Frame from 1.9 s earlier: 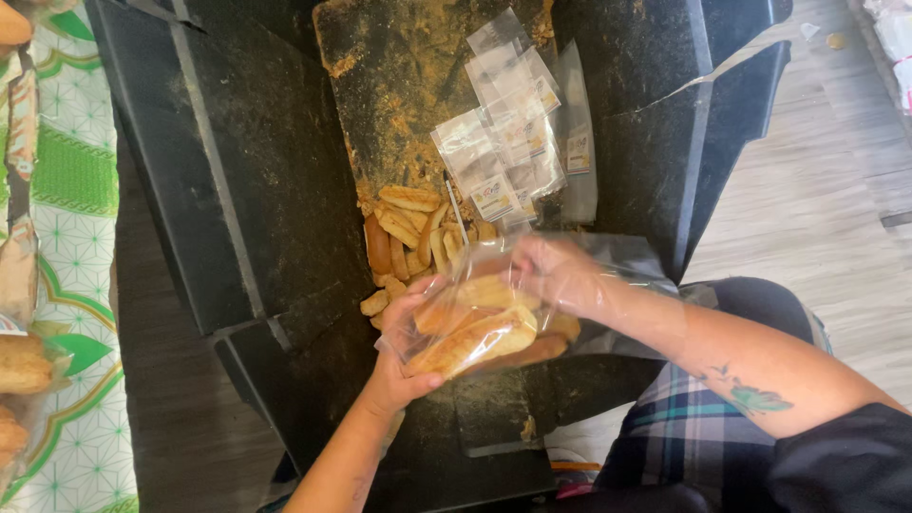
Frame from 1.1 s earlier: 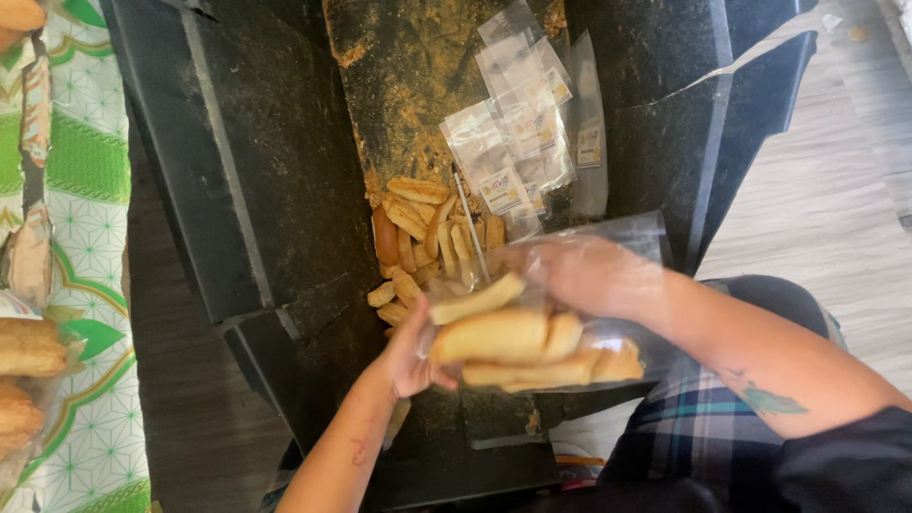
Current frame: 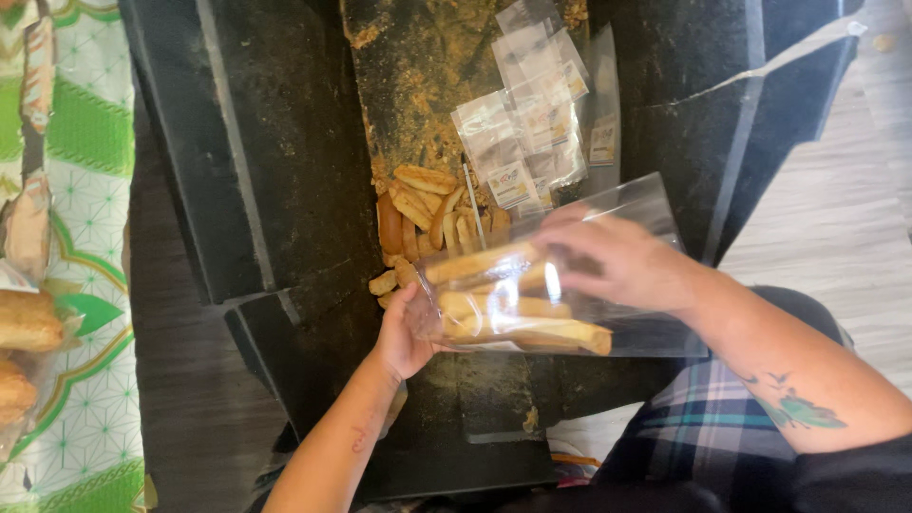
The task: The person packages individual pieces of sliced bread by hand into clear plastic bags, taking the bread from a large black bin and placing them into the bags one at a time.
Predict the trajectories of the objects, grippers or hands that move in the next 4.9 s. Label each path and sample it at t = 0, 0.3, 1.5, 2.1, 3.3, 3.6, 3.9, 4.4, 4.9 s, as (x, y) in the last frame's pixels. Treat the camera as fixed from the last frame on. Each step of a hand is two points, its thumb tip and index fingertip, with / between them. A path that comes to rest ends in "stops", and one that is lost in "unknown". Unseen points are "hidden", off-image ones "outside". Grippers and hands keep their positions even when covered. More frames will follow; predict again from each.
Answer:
clear plastic bag of bread slices: (539, 285) (537, 298) (527, 296) (525, 280) (520, 293) (530, 307) (528, 286) (527, 292) (544, 317)
left hand: (415, 277)/(463, 275) (419, 283)/(469, 289) (431, 331)/(422, 251) (413, 324)/(416, 249) (391, 273)/(453, 280) (428, 282)/(486, 325) (392, 308)/(473, 272) (387, 300)/(465, 286) (423, 284)/(466, 290)
right hand: (557, 291)/(529, 253) (562, 295)/(544, 295) (514, 306)/(509, 305) (528, 272)/(497, 255) (561, 307)/(553, 277) (585, 339)/(519, 283) (566, 234)/(538, 209) (546, 311)/(510, 242) (583, 354)/(530, 346)

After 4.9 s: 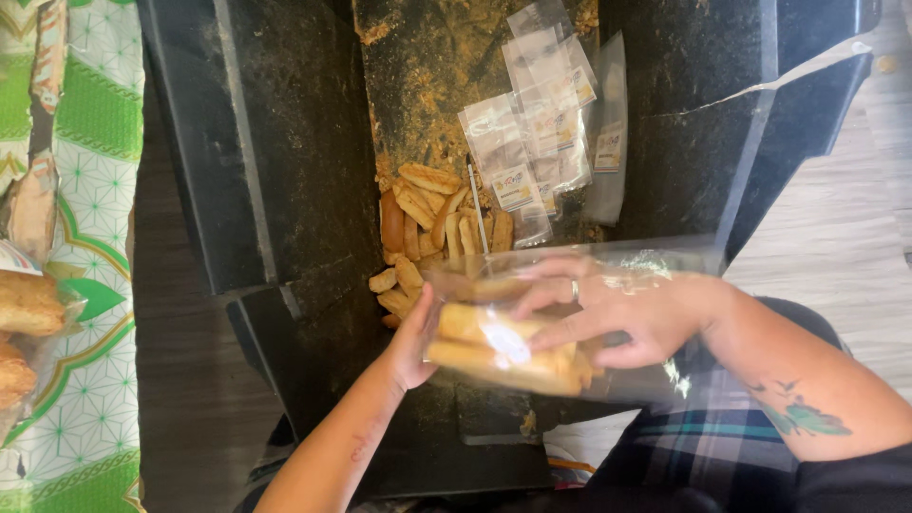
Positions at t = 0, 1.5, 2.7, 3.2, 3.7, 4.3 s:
clear plastic bag of bread slices: (549, 322) (547, 295) (440, 191) (450, 190) (439, 186) (440, 185)
left hand: (426, 283)/(468, 291) (437, 329)/(427, 240) (306, 256)/(339, 212) stops
right hand: (588, 360)/(538, 350) (534, 300)/(547, 280) (469, 255)/(469, 249) (470, 334)/(449, 309) (429, 291)/(426, 266) (457, 322)/(460, 298)

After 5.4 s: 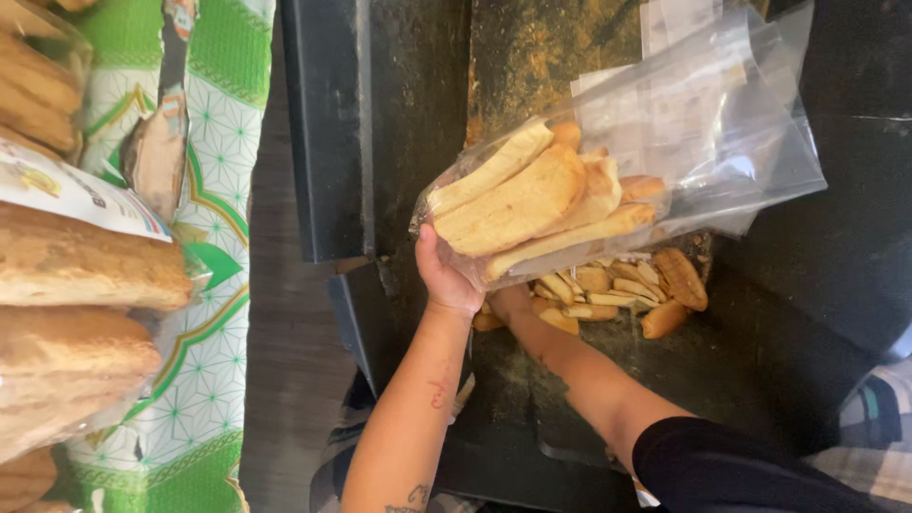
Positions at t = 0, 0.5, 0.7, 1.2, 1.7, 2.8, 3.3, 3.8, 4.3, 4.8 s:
clear plastic bag of bread slices: (598, 178) (596, 194) (574, 198) (536, 236) (506, 236) (545, 267) (535, 262) (627, 313) (607, 279) (608, 284)
handful of toasted bread slices: hidden hidden (517, 354) (604, 301) (805, 178) (670, 257) (680, 260) (619, 309) (625, 265) (625, 291)
left hand: (421, 225)/(455, 186) (433, 238)/(461, 192) (435, 241)/(459, 203) (429, 277)/(439, 228) (402, 272)/(427, 232) (415, 286)/(432, 222) (400, 280)/(420, 217) (456, 262)/(501, 219) (514, 301)/(479, 223) (499, 281)/(481, 222)
right hand: (478, 278)/(486, 260) (495, 292)/(500, 273) (530, 389)/(525, 331) (633, 349)/(585, 280) (827, 248)/(822, 126) (750, 244)/(750, 188) (814, 282)/(789, 257) (661, 355)/(652, 360) (707, 286)/(712, 230) (693, 346)/(670, 304)

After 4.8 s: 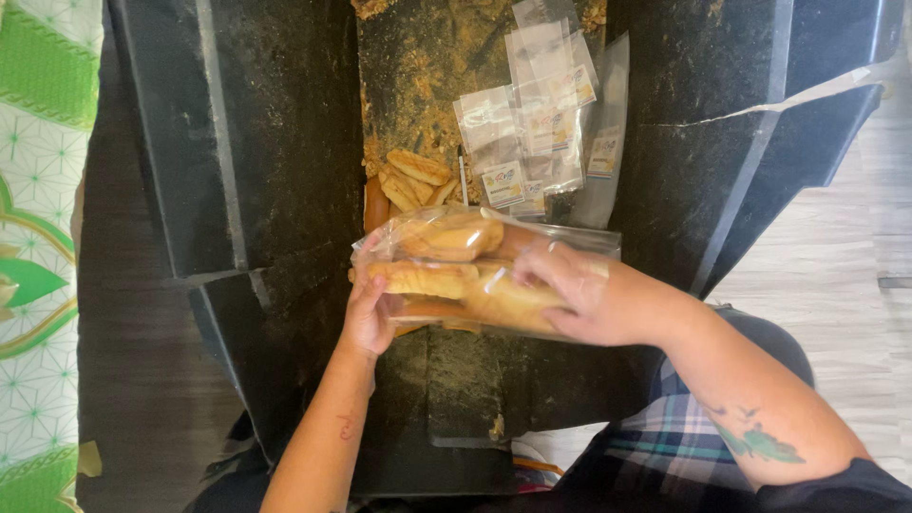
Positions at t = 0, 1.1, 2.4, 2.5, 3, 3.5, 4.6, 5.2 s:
clear plastic bag of bread slices: (477, 274) (459, 259) (518, 255) (515, 264) (524, 252) (505, 259) (520, 265) (527, 273)
left hand: (378, 278)/(376, 229) (329, 264)/(353, 232) (356, 289)/(414, 240) (402, 302)/(441, 251) (421, 319)/(398, 217) (379, 294)/(363, 210) (422, 342)/(392, 216) (363, 297)/(402, 226)
right hand: (544, 319)/(522, 284) (567, 283)/(564, 245) (515, 320)/(516, 304) (518, 346)/(513, 317) (528, 281)/(525, 254) (556, 252)/(562, 201) (545, 282)/(528, 243) (529, 283)/(512, 254)

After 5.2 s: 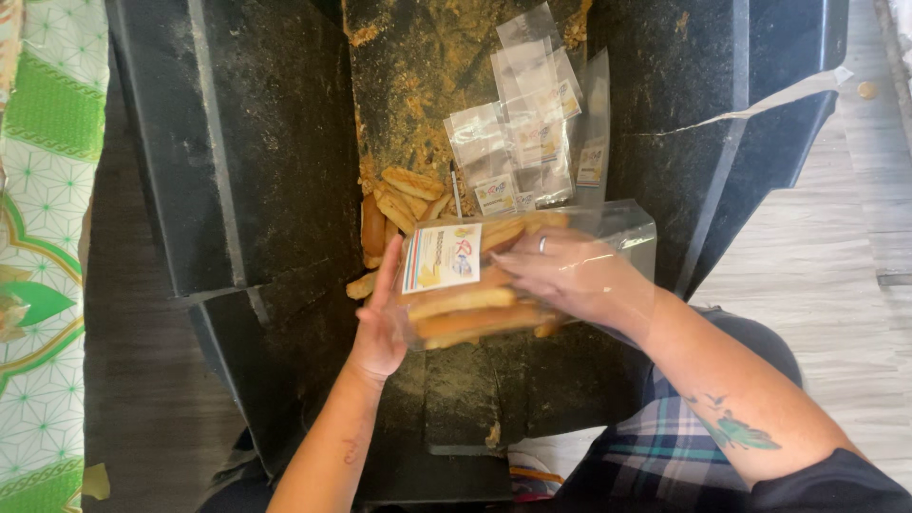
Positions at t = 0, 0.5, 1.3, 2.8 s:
clear plastic bag of bread slices: (513, 278) (504, 286) (493, 270) (515, 299)
left hand: (352, 308)/(392, 237) (427, 289)/(454, 292) (416, 331)/(383, 247) (446, 296)/(470, 304)
right hand: (514, 287)/(496, 260) (517, 285)/(501, 272) (531, 289)/(558, 276) (554, 278)/(548, 257)

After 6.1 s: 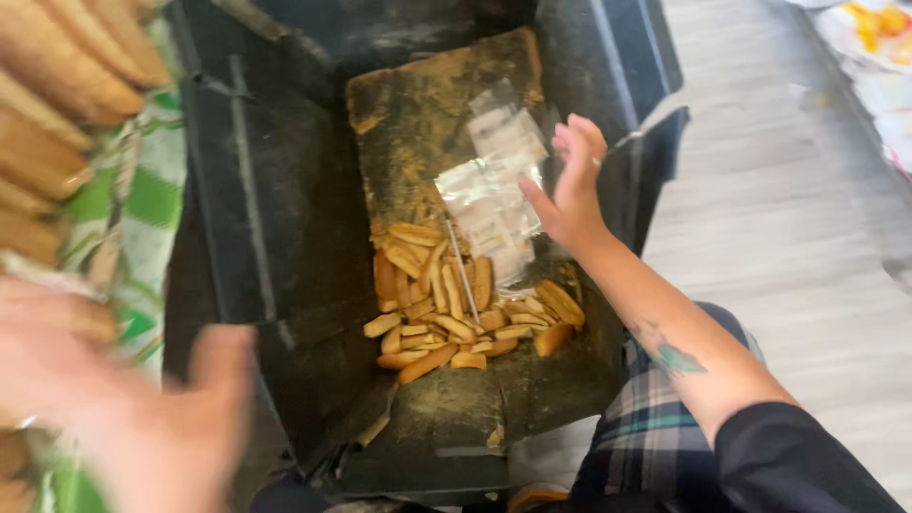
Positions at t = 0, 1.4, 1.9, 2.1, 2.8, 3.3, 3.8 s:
empty clear plastic bag with label: (482, 214) (495, 179) (510, 199) (507, 186) (495, 191) (428, 307) (435, 329)
left hand: (325, 349)/(190, 276) (388, 349)/(371, 317) (387, 346)/(370, 314) (387, 345)/(370, 311) (402, 329)/(369, 291) (391, 318)/(396, 316) (447, 337)/(431, 310)
right hand: (523, 182)/(562, 134) (536, 198)/(540, 198) (538, 226)/(541, 216) (540, 213)/(545, 201) (507, 197)/(491, 194) (488, 290)/(480, 270) (453, 348)/(439, 317)

